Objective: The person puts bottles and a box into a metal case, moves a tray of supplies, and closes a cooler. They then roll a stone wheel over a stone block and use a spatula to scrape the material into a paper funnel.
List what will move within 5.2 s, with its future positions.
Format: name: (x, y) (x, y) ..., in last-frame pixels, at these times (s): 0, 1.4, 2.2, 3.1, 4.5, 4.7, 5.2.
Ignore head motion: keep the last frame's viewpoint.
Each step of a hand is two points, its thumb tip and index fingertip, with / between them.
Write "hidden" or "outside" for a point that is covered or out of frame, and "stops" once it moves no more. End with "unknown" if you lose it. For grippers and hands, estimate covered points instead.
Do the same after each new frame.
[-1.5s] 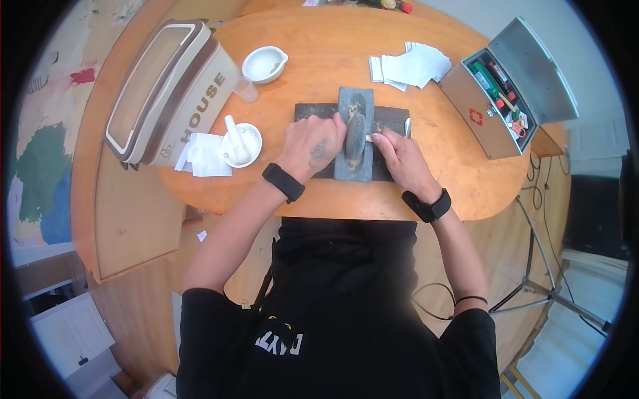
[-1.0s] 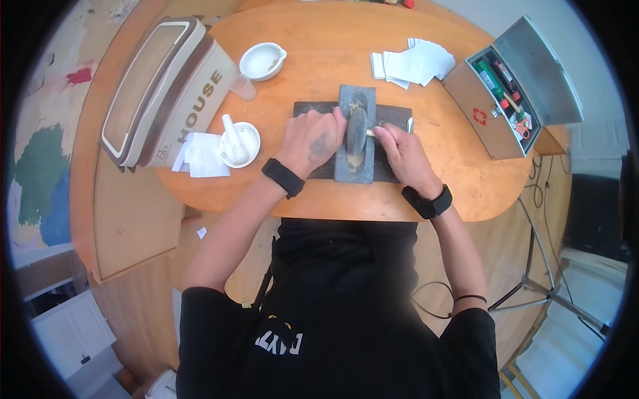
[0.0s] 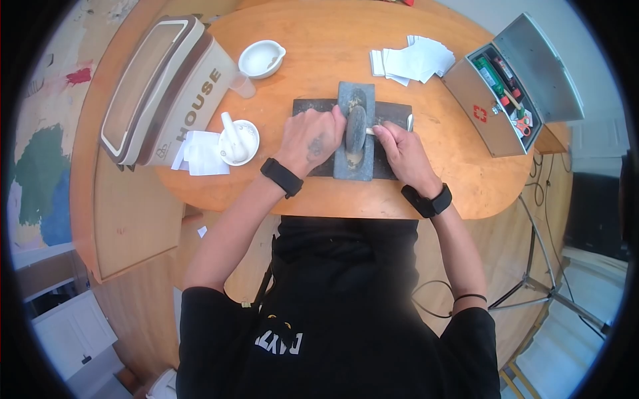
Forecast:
stone grinding wheel with wooden axle: (356, 129) (357, 127) (356, 120) (354, 138) (356, 125) (357, 115) (354, 100)
right hand: (376, 127)/(384, 142) (376, 128)/(382, 141) (376, 119)/(383, 132) (373, 131)/(383, 146) (372, 122)/(382, 135) (373, 112)/(385, 123) (372, 89)/(379, 105)

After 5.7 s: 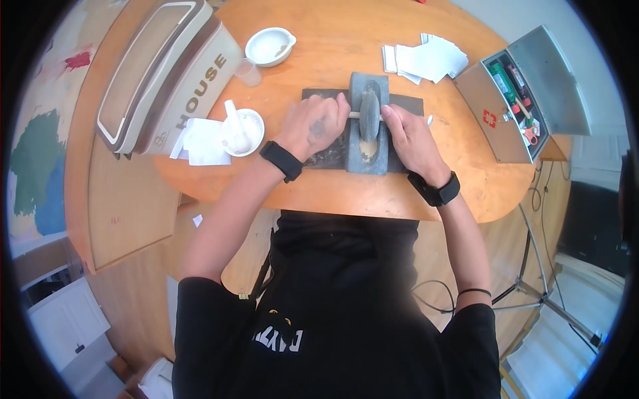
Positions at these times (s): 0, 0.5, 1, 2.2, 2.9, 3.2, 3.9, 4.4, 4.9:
stone grinding wheel with wooden axle: (369, 115) (371, 117) (370, 112) (357, 109) (370, 105) (369, 134) (371, 134) (370, 108) (369, 127)
left hand: (344, 98)/(326, 124) (349, 101)/(328, 125) (345, 96)/(328, 119) (350, 89)/(335, 114) (357, 86)/(336, 111) (355, 114)/(333, 140) (355, 114)/(333, 141) (354, 91)/(337, 115) (355, 121)/(336, 143)
right hand: (385, 107)/(388, 124) (388, 111)/(394, 129) (389, 102)/(386, 118) (399, 103)/(392, 119) (396, 102)/(392, 116) (396, 128)/(395, 142) (396, 129)/(394, 144) (393, 104)/(390, 115) (397, 136)/(399, 153)

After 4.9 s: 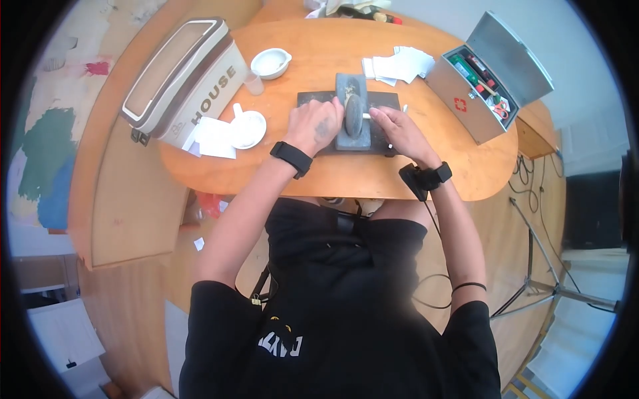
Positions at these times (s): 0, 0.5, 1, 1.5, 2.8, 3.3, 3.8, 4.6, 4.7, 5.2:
stone grinding wheel with wooden axle: (352, 116) (354, 111) (429, 106) (443, 151) (430, 135) (432, 128) stops
left hand: (338, 102)/(325, 124) (326, 105)/(312, 120) (335, 216)/(321, 223) (345, 212)/(329, 214) (355, 214)/(345, 202) (354, 213)/(343, 202) stops
right hand: (373, 110)/(378, 129) (377, 106)/(379, 122) (440, 109)/(437, 121) (455, 156)/(449, 165) (441, 131)/(439, 147) (545, 85)/(560, 86) (524, 102)/(534, 93) (442, 189)/(446, 191) (409, 218)/(415, 224) (397, 257)/(398, 259)

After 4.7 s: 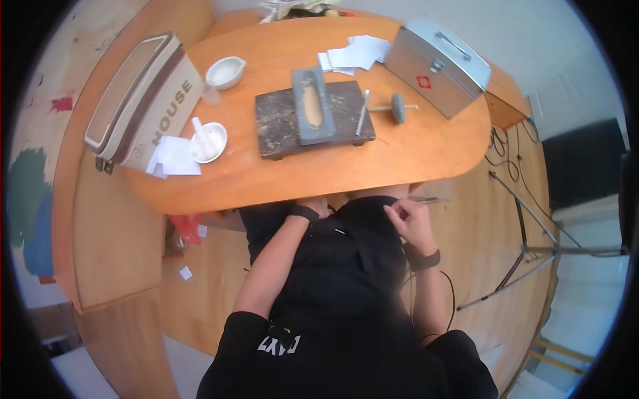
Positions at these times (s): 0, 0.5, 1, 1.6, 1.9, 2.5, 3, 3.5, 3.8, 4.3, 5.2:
small white paper envelope: (180, 157) (180, 157) (180, 157) (180, 157) (180, 157) (180, 157) (180, 157) (178, 156) (176, 164) (239, 175) (325, 192)
right hand: (391, 205)/(399, 210) (387, 251)/(388, 252) (389, 241)/(391, 244) (340, 213)/(354, 214) (326, 225)/(336, 225) (369, 167)/(371, 176) (363, 169)/(362, 175) (367, 169)/(365, 173) (368, 168)/(365, 173) (370, 168)/(368, 174) (343, 198)/(346, 186)

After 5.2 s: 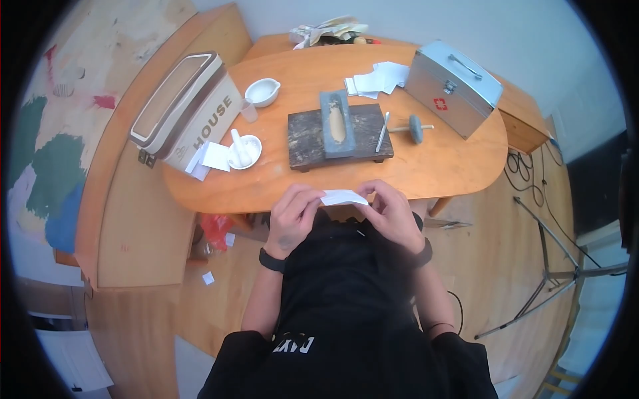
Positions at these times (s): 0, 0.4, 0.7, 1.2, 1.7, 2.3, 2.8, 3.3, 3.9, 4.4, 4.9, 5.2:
small white paper envelope: (343, 198) (341, 190) (340, 170) (321, 175) (341, 171) (339, 170) (330, 167) (304, 138) (300, 136) (299, 135) (308, 144) (309, 141)
thin metal spatula: (382, 132) (382, 132) (382, 132) (382, 132) (384, 130) (394, 92) (354, 113) (352, 117) (352, 121) (349, 124) (355, 125) (359, 123)
left hand: (316, 198)/(319, 193) (321, 194)/(317, 179) (343, 196)/(323, 164) (338, 195)/(311, 169) (355, 190)/(330, 161) (354, 190)/(327, 162) (349, 184)/(320, 159) (327, 156)/(295, 132) (317, 158)/(287, 138) (315, 153)/(291, 142) (326, 162)/(300, 150) (322, 159)/(298, 144)
right hand: (359, 203)/(362, 193) (356, 198)/(359, 196) (351, 186)/(357, 186) (344, 193)/(349, 190) (382, 141)/(398, 143) (400, 112)/(400, 116) (361, 118)/(364, 115) (363, 117)/(361, 115) (368, 114)/(362, 116) (365, 120)/(360, 117) (374, 118)/(366, 119) (379, 117)/(371, 116)

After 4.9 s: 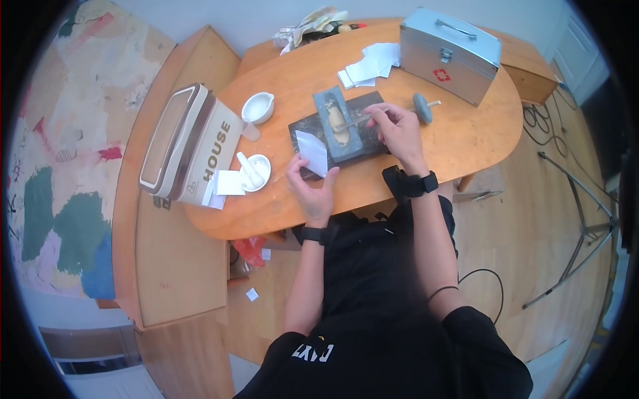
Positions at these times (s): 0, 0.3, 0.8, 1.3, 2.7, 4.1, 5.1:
thin metal spatula: (355, 122) (359, 118) (353, 117) (344, 127) (352, 122) (339, 109) (346, 121)
right hand: (373, 111)/(365, 113) (378, 108)/(369, 108) (375, 105)/(365, 105) (360, 116)/(353, 114) (362, 112)/(359, 112) (346, 113)/(344, 109) (353, 118)/(351, 118)

